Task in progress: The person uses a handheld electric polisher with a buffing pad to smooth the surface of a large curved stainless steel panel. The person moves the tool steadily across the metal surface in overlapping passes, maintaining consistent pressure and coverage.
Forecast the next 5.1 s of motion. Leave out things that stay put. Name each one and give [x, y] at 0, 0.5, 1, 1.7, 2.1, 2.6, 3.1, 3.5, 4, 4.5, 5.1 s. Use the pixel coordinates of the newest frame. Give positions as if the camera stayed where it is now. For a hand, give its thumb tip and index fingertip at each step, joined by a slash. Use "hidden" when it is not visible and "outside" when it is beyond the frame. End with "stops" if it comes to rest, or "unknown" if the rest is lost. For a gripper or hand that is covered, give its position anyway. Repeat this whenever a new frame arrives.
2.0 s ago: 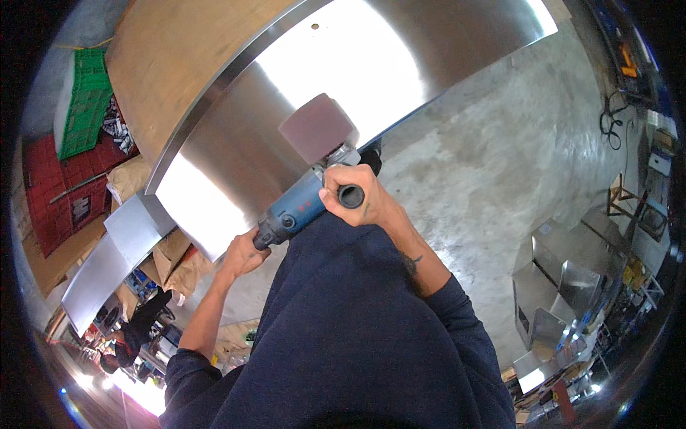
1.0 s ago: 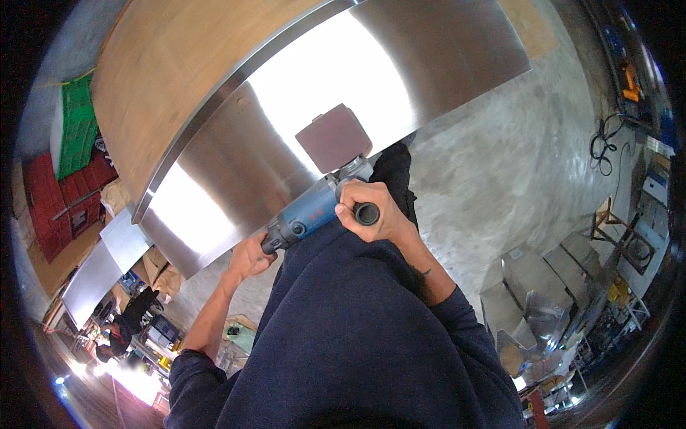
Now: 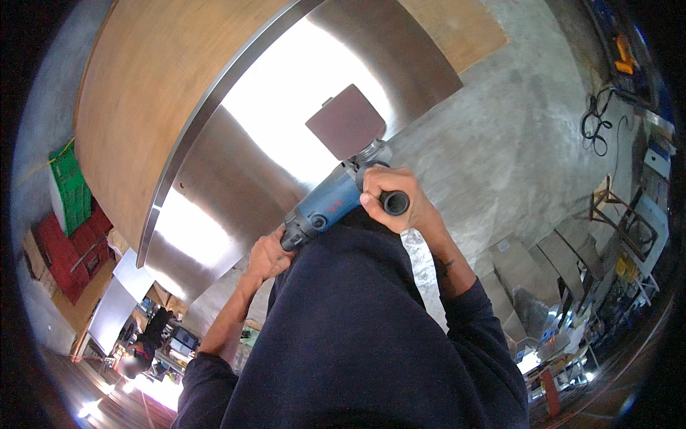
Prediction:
blue electric polisher with maroon buffing drum: [338, 188] [395, 146] [445, 110] [440, 117] [424, 131] [384, 159] [341, 193] [316, 208] [295, 229] [301, 238] [282, 250]
left hand: [293, 253]/[290, 232] [335, 222]/[329, 196] [378, 182]/[368, 158] [375, 189]/[364, 162] [361, 199]/[353, 173] [329, 218]/[324, 192] [301, 236]/[297, 211] [284, 246]/[281, 221] [270, 259]/[267, 233] [274, 262]/[269, 237] [262, 269]/[260, 249]
right hand: [362, 195]/[383, 201] [436, 136]/[451, 143] [498, 90]/[500, 100] [491, 100]/[494, 112] [475, 116]/[479, 129] [428, 148]/[435, 161] [374, 187]/[385, 196] [340, 206]/[351, 214] [309, 229]/[322, 236] [316, 237]/[325, 243] [291, 251]/[300, 256]

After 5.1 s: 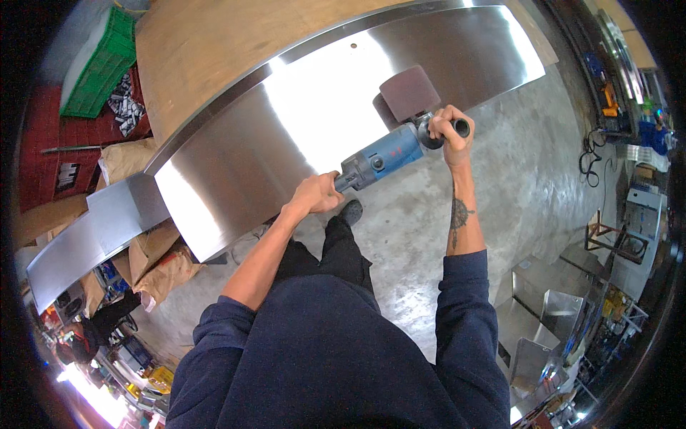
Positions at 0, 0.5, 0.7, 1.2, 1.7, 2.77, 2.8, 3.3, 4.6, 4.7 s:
blue electric polisher with maroon buffing drum: [399, 147] [347, 166] [333, 174] [288, 197] [249, 225] [217, 261] [216, 262] [202, 270] [179, 271] [179, 268]
left hand: [336, 198]/[335, 180] [294, 213]/[295, 195] [284, 222]/[285, 197] [254, 238]/[257, 216] [227, 259]/[229, 234] [205, 284]/[206, 269] [205, 285]/[206, 269] [191, 292]/[192, 279] [170, 294]/[168, 285] [171, 292]/[168, 284]
right hand: [439, 119]/[443, 130] [382, 139]/[389, 149] [365, 149]/[374, 159] [307, 174]/[319, 185] [257, 210]/[269, 219] [204, 265]/[215, 273] [203, 266]/[214, 274] [185, 280]/[193, 285] [163, 285]/[167, 286] [163, 283]/[168, 285]

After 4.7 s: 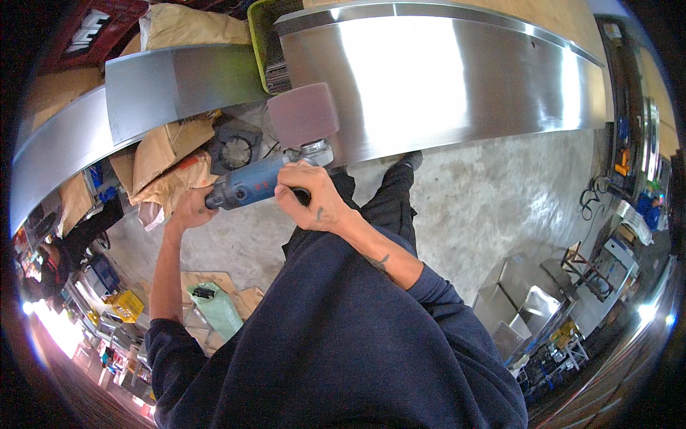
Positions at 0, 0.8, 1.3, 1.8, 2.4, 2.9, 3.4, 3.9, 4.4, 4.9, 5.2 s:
blue electric polisher with maroon buffing drum: [269, 175] [313, 156] [366, 145] [422, 126] [474, 120] [504, 120] [529, 121] [550, 124] [565, 124] [577, 120] [582, 120]
left hand: [214, 211]/[212, 197] [240, 192]/[239, 176] [281, 182]/[279, 167] [333, 162]/[332, 144] [396, 145]/[389, 132] [436, 143]/[431, 132] [474, 142]/[467, 131] [508, 144]/[501, 133] [533, 140]/[523, 126] [552, 135]/[541, 123] [558, 133]/[548, 122]
right hand: [280, 191]/[290, 196] [347, 163]/[355, 172] [418, 149]/[417, 154] [483, 128]/[476, 133] [522, 122]/[517, 127] [544, 124]/[542, 131] [565, 128]/[563, 135] [582, 132]/[581, 138] [593, 130]/[591, 136] [601, 127]/[598, 131] [605, 127]/[603, 130]

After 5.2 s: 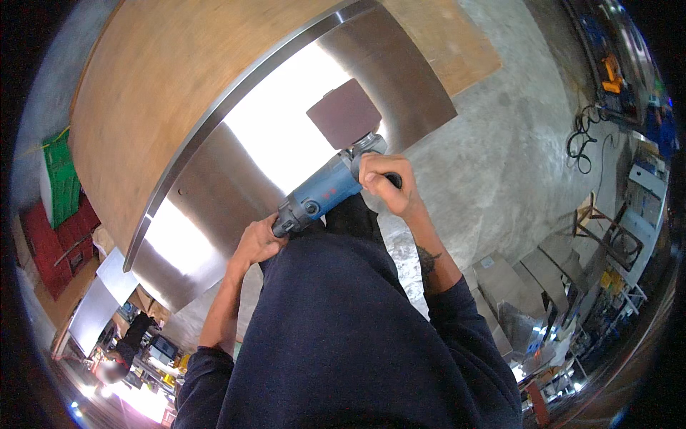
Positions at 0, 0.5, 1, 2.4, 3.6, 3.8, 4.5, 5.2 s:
blue electric polisher with maroon buffing drum: [334, 180] [382, 152] [423, 126] [349, 175] [261, 242] [257, 247] [226, 264] [206, 276]
left hand: [282, 241]/[281, 220] [320, 213]/[313, 196] [356, 194]/[350, 167] [303, 230]/[302, 205] [242, 268]/[242, 248] [241, 273]/[241, 251] [220, 280]/[221, 267] [207, 289]/[206, 275]
right hand: [369, 179]/[374, 184] [435, 140]/[435, 150] [493, 116]/[489, 130] [407, 170]/[409, 182] [274, 247]/[285, 253] [267, 256]/[278, 261] [230, 274]/[241, 275] [201, 286]/[211, 288]

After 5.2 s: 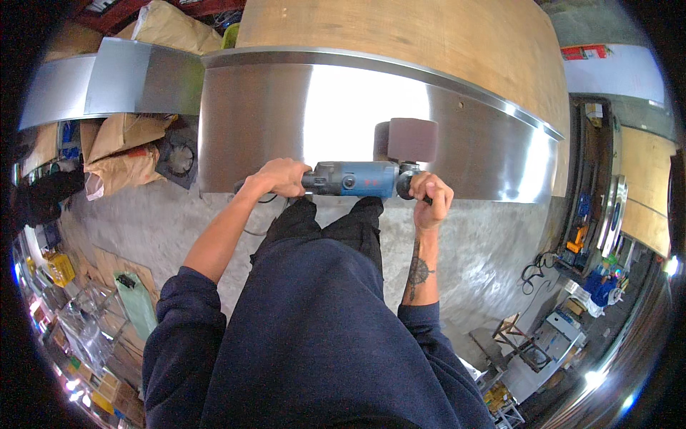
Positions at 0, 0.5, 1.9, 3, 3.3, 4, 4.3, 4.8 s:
blue electric polisher with maroon buffing drum: [375, 179] [326, 176] [200, 176] [171, 235] [222, 254] [296, 367] [305, 370] [287, 361]
left hand: [297, 194]/[303, 178] [255, 193]/[262, 178] [156, 202]/[162, 184] [143, 195]/[155, 191] [180, 142]/[181, 141] [181, 241]/[183, 244] [198, 263]/[198, 266] [220, 267]/[220, 246]
right hand: [430, 185]/[422, 196] [370, 179]/[365, 192] [187, 182]/[193, 190] [163, 255]/[185, 268] [195, 276]/[215, 282] [305, 361]/[300, 361] [322, 366]/[312, 367] [302, 361]/[295, 359]

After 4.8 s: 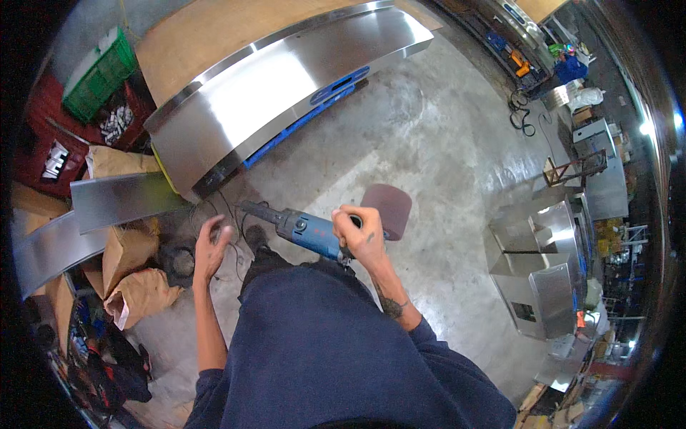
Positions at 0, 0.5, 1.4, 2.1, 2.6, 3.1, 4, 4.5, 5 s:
blue electric polisher with maroon buffing drum: [327, 236] [217, 206] [156, 209] [148, 204] [152, 195] [171, 174] [239, 114] [281, 85] [313, 69]
left hand: [229, 235]/[219, 220] [187, 242]/[196, 224] [146, 268]/[143, 259] [134, 260]/[133, 251] [135, 249]/[136, 241] [146, 232]/[146, 226] [196, 169]/[193, 169] [240, 131]/[238, 131] [276, 110]/[271, 112]
right hand: [332, 211]/[334, 230] [195, 192]/[218, 205] [139, 176]/[148, 187] [137, 170]/[142, 181] [143, 160]/[150, 172] [173, 132]/[173, 149] [258, 73]/[258, 85] [304, 51]/[304, 61] [336, 40]/[338, 48]

